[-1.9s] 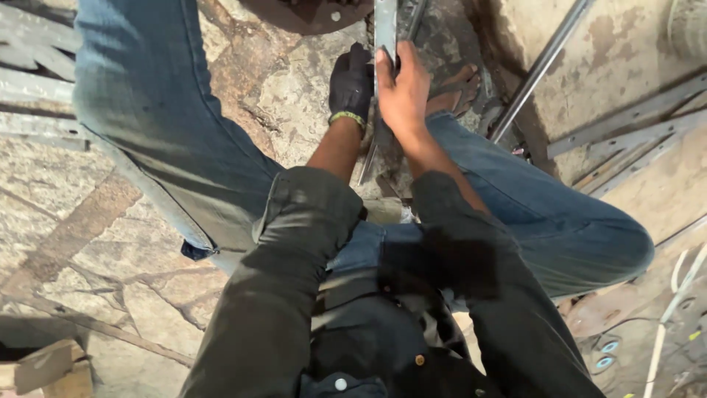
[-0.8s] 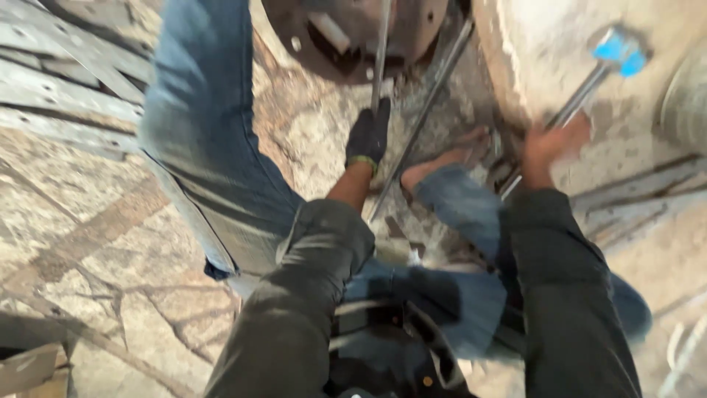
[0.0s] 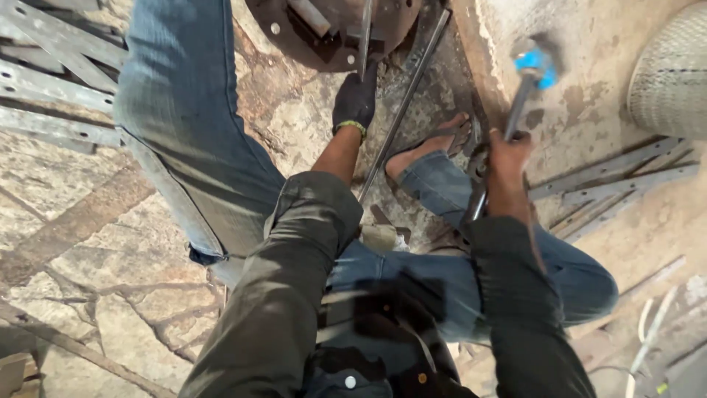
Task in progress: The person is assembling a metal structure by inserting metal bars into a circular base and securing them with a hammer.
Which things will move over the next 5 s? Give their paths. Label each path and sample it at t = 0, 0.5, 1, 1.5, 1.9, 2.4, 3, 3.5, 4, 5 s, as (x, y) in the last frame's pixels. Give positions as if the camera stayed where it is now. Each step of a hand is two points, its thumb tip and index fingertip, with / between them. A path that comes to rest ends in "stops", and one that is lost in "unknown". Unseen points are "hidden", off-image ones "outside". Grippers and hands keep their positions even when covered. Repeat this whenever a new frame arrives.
blue-headed hammer with steel handle: (516, 113) (424, 86) (439, 29) (393, 32) (618, 80) (429, 39) (392, 6) (479, 70) (389, 28) (465, 33)
flat perforated steel bar: (366, 31) (361, 33) (361, 34) (369, 33) (365, 26) (364, 13) (364, 14) (369, 13) (370, 21) (388, 15)
left hand: (375, 63)/(363, 83) (370, 62)/(361, 85) (365, 68)/(359, 90) (371, 68)/(364, 86) (366, 71)/(358, 90) (364, 73)/(358, 87) (362, 70)/(357, 87) (369, 60)/(365, 78) (373, 63)/(369, 71) (375, 74)/(364, 85)
right hand: (495, 130)/(510, 132) (413, 126)/(417, 133) (419, 86)/(424, 85) (399, 73)/(404, 83) (582, 110)/(559, 76) (424, 88)/(424, 106) (416, 53)/(421, 51) (450, 125)/(457, 125) (395, 75)/(408, 82) (442, 80)/(454, 90)

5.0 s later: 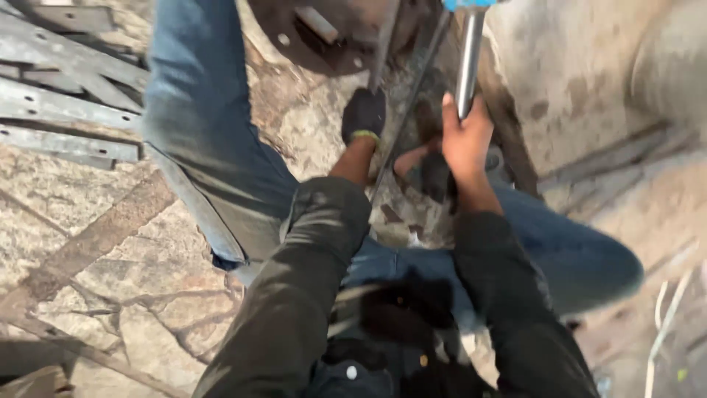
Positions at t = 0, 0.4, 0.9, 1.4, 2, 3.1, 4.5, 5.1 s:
blue-headed hammer with steel handle: (467, 72) (559, 87) (587, 158) stops
flat perforated steel bar: (386, 39) (397, 25) (417, 7) (503, 90) (512, 104) (501, 125) (478, 132) (484, 129)
thin square steel rod: (410, 102) (410, 102) (410, 102) (410, 102) (418, 106) (454, 122) (445, 144) (448, 143)
left hand: (377, 95)/(366, 105) (388, 92)/(372, 107) (412, 105)/(386, 114) (447, 151)/(451, 133) (419, 126)/(404, 118) (479, 96)/(485, 73) (475, 96)/(473, 91) (478, 96)/(478, 94)
right hand: (443, 100)/(455, 107) (522, 97)/(536, 101) (515, 111)/(527, 103) (479, 112)/(475, 109) (508, 115)/(490, 114) (485, 144)/(479, 143) (470, 138)/(463, 142) (473, 139)/(466, 143)

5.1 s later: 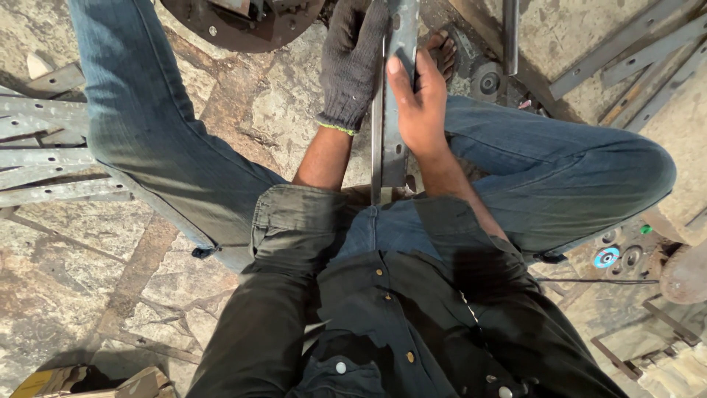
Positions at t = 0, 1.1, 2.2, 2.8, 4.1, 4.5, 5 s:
flat perforated steel bar: (402, 46) (407, 30) (405, 45) (423, 48) (387, 58) (389, 77) (382, 89)
thin square steel rod: (379, 77) (367, 60) (383, 76) (369, 73) (373, 68) (383, 87) (379, 98)
left hand: (380, 12)/(383, 11) (364, 6)/(367, 5) (383, 13)/(384, 13) (361, 13)/(365, 2) (377, 18)/outside (370, 31)/(367, 38) (369, 53)/(368, 50)
right hand: (392, 62)/(393, 69) (405, 60)/(405, 64) (400, 58)/(404, 67) (434, 51)/(420, 30) (373, 76)/(387, 33) (402, 72)/(393, 37) (397, 73)/(375, 55)

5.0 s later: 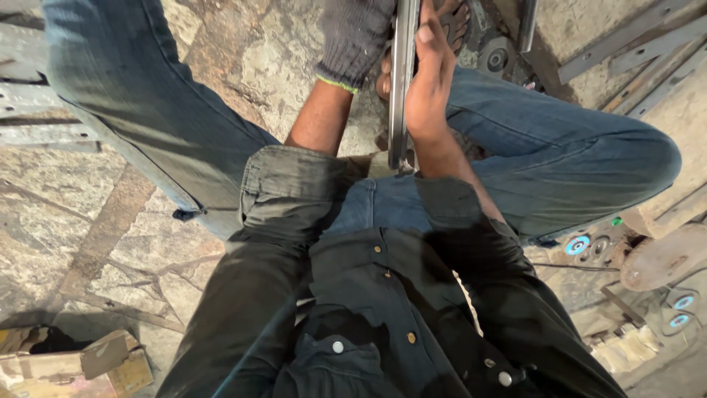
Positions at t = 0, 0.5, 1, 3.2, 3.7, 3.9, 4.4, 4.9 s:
flat perforated steel bar: (409, 50) (427, 18) (455, 1) (422, 76) (420, 82) (418, 80) (431, 35) (439, 25)
thin square steel rod: (399, 61) (410, 30) (390, 32) hidden hidden hidden (418, 50) (426, 42)
left hand: (395, 6)/(394, 2) outside outside unknown
right hand: (431, 32)/(406, 8) (410, 31)/outside (428, 29)/(442, 5) (439, 38)/(412, 31) (441, 47)/(409, 38) (439, 42)/(409, 36) (448, 33)/outside (444, 32)/(419, 18)

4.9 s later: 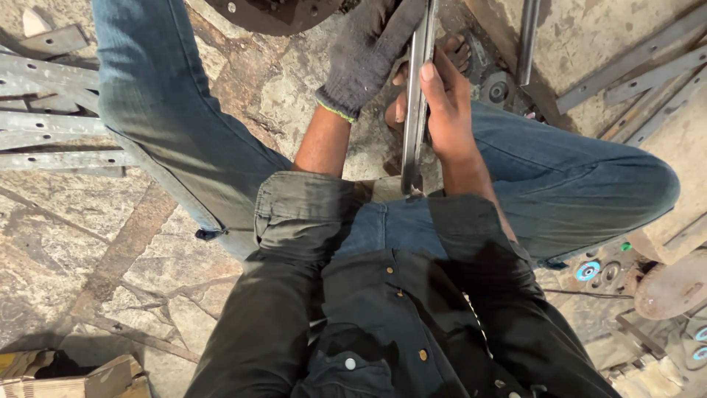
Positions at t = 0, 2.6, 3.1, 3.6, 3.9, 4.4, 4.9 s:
blue-headed hammer with steel handle: (528, 36) (514, 57) (513, 37) (499, 37) (508, 21) (515, 3) outside
flat perforated steel bar: (425, 61) hidden hidden hidden hidden (423, 10) outside
thin square steel rod: (414, 75) (437, 36) stops
left hand: (411, 26)/(415, 15) (393, 45)/(395, 40) unknown
right hand: (430, 67)/(408, 56) (506, 55)/(524, 48) (501, 45)/(501, 60) (484, 40)/(484, 53) (491, 18)/(512, 20) (497, 4)/(514, 1) outside

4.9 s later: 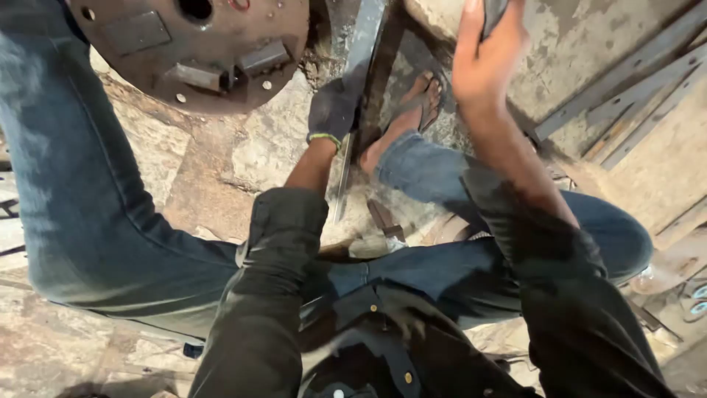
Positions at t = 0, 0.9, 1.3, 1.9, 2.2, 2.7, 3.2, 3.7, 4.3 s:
blue-headed hammer with steel handle: (493, 13) outside outside (585, 132) stops
flat perforated steel bar: (366, 33) (363, 20) (396, 31) (429, 31) (425, 34) (429, 40) (440, 36) (419, 27) (417, 50)
left hand: (361, 76)/(359, 98) (346, 118)/(340, 132) (381, 114)/(384, 138) (404, 92)/(427, 73) (405, 99)/(423, 77) (415, 104)/(422, 79) (427, 107)/(431, 72) (395, 91)/(419, 79) (396, 105)/(424, 82)
right hand: (468, 7)/outside outside (526, 25)/(537, 11) (429, 155)/(452, 125) (430, 147)/(443, 122) (435, 145)/(447, 122) (446, 142)/(465, 115) (427, 146)/(451, 127) (416, 151)/(447, 133)

